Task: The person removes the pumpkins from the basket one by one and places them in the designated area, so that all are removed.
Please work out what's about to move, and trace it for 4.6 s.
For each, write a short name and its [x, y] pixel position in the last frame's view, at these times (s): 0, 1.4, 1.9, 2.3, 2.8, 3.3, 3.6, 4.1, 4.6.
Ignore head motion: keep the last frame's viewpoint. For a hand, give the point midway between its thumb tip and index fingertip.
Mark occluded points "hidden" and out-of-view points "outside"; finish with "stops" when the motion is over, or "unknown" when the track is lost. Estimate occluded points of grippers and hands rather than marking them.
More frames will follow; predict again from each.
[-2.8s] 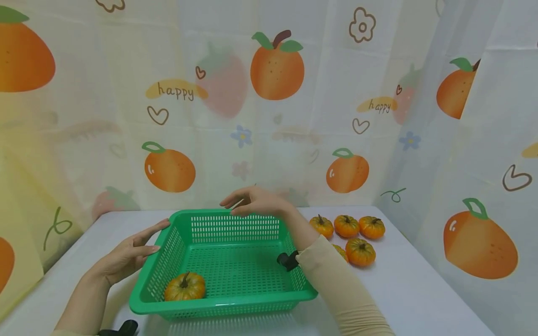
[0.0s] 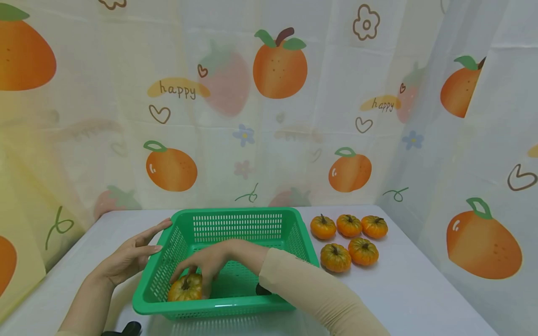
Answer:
small orange pumpkin: [186, 289] [190, 278] [199, 256] [213, 236] [239, 221] [261, 213] [272, 211] [292, 207] [319, 208]
right hand: [182, 289] [187, 274] [195, 252] [209, 233] [233, 219] [255, 212] [266, 209] [287, 205] [312, 206]

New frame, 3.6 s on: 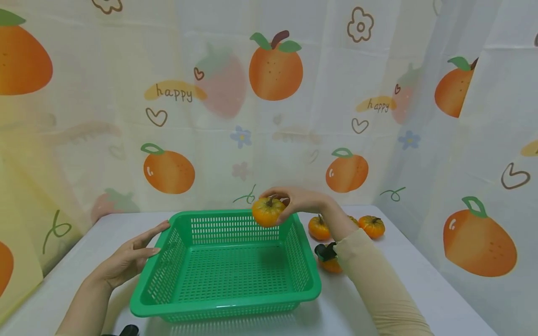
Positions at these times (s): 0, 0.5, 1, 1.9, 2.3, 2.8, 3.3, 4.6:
small orange pumpkin: [269, 212] [289, 207] [315, 208] [360, 220] [372, 228] [380, 235] [388, 245] [387, 248]
right hand: [263, 210] [284, 206] [308, 207] [353, 218] [365, 226] [376, 233] [383, 242] [388, 231]

